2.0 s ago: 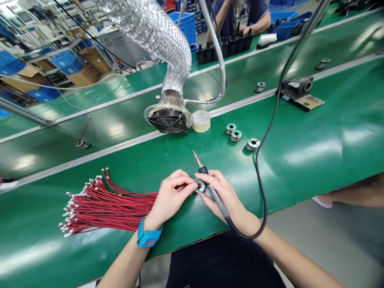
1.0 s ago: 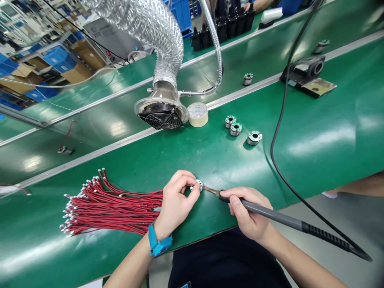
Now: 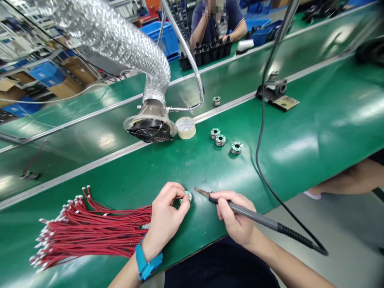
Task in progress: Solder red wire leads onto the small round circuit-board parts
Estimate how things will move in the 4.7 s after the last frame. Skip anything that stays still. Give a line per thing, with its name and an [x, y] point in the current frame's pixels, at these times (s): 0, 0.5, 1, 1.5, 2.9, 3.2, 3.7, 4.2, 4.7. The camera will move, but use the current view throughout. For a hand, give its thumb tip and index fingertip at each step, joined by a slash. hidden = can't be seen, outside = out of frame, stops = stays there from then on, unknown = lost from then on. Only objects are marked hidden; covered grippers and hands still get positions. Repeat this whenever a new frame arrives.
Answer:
soldering iron: [246, 213] [238, 121] [207, 102] [209, 100] [209, 211] [209, 207] [222, 206] [258, 233] [260, 233]
round circuit-board part: [187, 198] [183, 198] [113, 156] hidden [77, 166] stops
round circuit-board part: [217, 101] [217, 101] [203, 102] [197, 102] [187, 219] [189, 212] [191, 205] [193, 203] [193, 202]
red wire lead: hidden [167, 200] hidden hidden [61, 181] stops
red wire lead: hidden hidden hidden hidden [131, 220] [136, 216] [142, 207] stops
left hand: [187, 194]/[187, 202] [191, 198]/[187, 191] [117, 164]/[117, 160] [127, 152]/[126, 145] [186, 198]/[185, 202] [188, 197]/[187, 203] [193, 200]/[193, 205] stops
right hand: [220, 197]/[212, 197] [224, 115]/[219, 109] [198, 107]/[198, 97] [201, 104]/[201, 97] [196, 207]/[188, 189] [195, 209]/[187, 187] [208, 199]/[200, 184] [231, 213]/[220, 214] [233, 213]/[221, 214]

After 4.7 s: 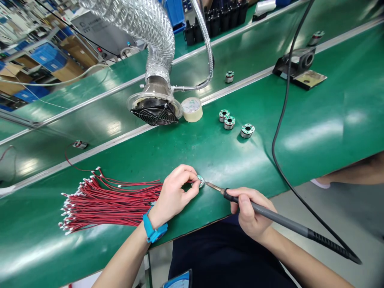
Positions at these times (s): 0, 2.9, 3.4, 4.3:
soldering iron: [267, 213] hidden [216, 187] [219, 187]
round circuit-board part: [200, 181] [73, 141] stops
round circuit-board part: [229, 77] hidden [201, 180] [202, 180]
red wire lead: [151, 184] [71, 160] stops
red wire lead: hidden hidden [125, 180] [143, 184]
left hand: [197, 181]/[197, 185] [152, 181]/[153, 184] [156, 176]/[157, 180] [189, 178]/[191, 176]

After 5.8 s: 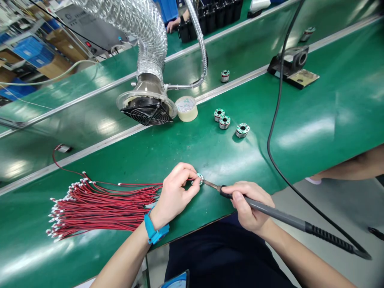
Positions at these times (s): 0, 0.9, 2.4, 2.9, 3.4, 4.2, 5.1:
soldering iron: [270, 211] [274, 203] [222, 175] [219, 178] [205, 186] [255, 200] [255, 199]
round circuit-board part: [199, 179] [199, 179] [114, 131] [11, 149] stops
round circuit-board part: [242, 130] [242, 130] [212, 166] [206, 168] [193, 178] stops
red wire lead: [150, 184] [154, 184] hidden [17, 140] stops
red wire lead: hidden hidden hidden hidden [126, 187] [139, 190] [142, 190]
left hand: [198, 179]/[199, 183] [199, 181]/[200, 184] [118, 135]/[116, 131] [164, 181]/[162, 179] [178, 178]/[179, 182] [192, 176]/[192, 182] [192, 177]/[191, 183]
right hand: [235, 191]/[223, 192] [238, 185]/[227, 184] [210, 169]/[205, 152] [207, 172]/[200, 156] [194, 183]/[185, 165] [226, 183]/[217, 179] [227, 185]/[217, 185]

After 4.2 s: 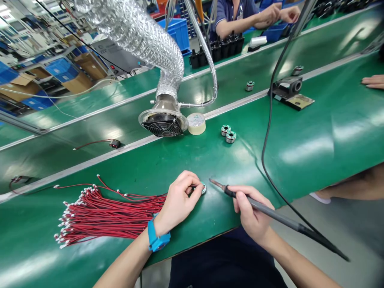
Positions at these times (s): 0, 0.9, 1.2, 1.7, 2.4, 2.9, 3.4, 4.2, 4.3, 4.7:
soldering iron: [264, 210] [263, 209] [260, 209] [264, 208] [271, 202] [272, 135] [239, 103] [239, 100] [239, 102] [244, 124]
round circuit-board part: [202, 188] [202, 188] [201, 188] [200, 187] [200, 189] [171, 176] [135, 164] [91, 150] stops
round circuit-board part: [250, 86] [250, 86] [250, 86] [250, 86] [250, 86] [250, 86] [250, 86] [250, 86] [250, 86] [223, 121]
red wire lead: [153, 196] [153, 197] [153, 197] [152, 197] [151, 197] [122, 191] [103, 168] [81, 141] stops
left hand: [202, 185]/[201, 191] [202, 186]/[201, 192] [202, 186]/[202, 191] [202, 186]/[201, 192] [201, 185]/[201, 191] [176, 175]/[175, 170] [115, 134]/[114, 131] [160, 110]/[158, 111] unknown
right hand: [235, 193]/[227, 188] [236, 195]/[226, 194] [234, 194]/[224, 195] [237, 193]/[228, 192] [243, 186]/[234, 183] [251, 123]/[245, 117] [234, 97]/[231, 90] [232, 95]/[230, 89] [231, 98]/[229, 92] [233, 125]/[232, 114]

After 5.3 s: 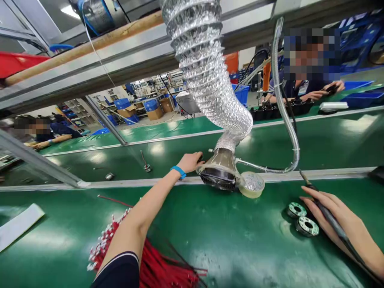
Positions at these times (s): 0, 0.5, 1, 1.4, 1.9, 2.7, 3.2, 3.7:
soldering iron: [330, 218] [351, 233] outside outside outside outside outside outside
round circuit-board part: hidden hidden [247, 285] [249, 282] outside outside outside outside
round circuit-board part: [257, 214] [242, 243] [253, 251] stops
red wire lead: hidden hidden hidden [197, 264] [184, 286] outside outside outside
left hand: [207, 164]/[206, 158] [251, 261]/[240, 237] [195, 272]/[192, 268] [208, 260]/[204, 266] outside outside stops
right hand: [308, 207]/[303, 188] [321, 213]/[321, 193] outside/[261, 263] [251, 280]/[245, 256] outside/[252, 287] outside outside outside

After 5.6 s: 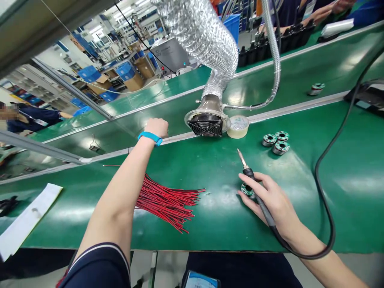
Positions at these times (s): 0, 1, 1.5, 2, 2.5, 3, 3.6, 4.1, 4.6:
soldering iron: [262, 202] [257, 202] [256, 204] [327, 247] [321, 253] [317, 248] [319, 240] [307, 215] [288, 158]
round circuit-board part: [248, 190] [241, 189] [236, 189] [236, 191] [236, 191] [235, 191] [235, 190] [232, 189] [184, 144]
red wire lead: hidden [202, 175] [188, 188] [192, 187] [194, 186] [195, 185] [195, 185] [193, 187] [165, 174]
left hand: [171, 134]/[169, 132] [209, 173]/[205, 179] [239, 189]/[236, 195] [239, 189]/[237, 194] [239, 188]/[237, 194] [239, 188]/[238, 194] [240, 189]/[237, 194] [240, 192]/[239, 187] [189, 147]/[186, 144]
right hand: [244, 192]/[240, 176] [242, 194]/[237, 176] [238, 196]/[234, 177] [289, 217]/[275, 214] [283, 217]/[270, 214] [280, 214]/[268, 210] [284, 208]/[271, 203] [283, 187]/[273, 177] [279, 148]/[277, 134]

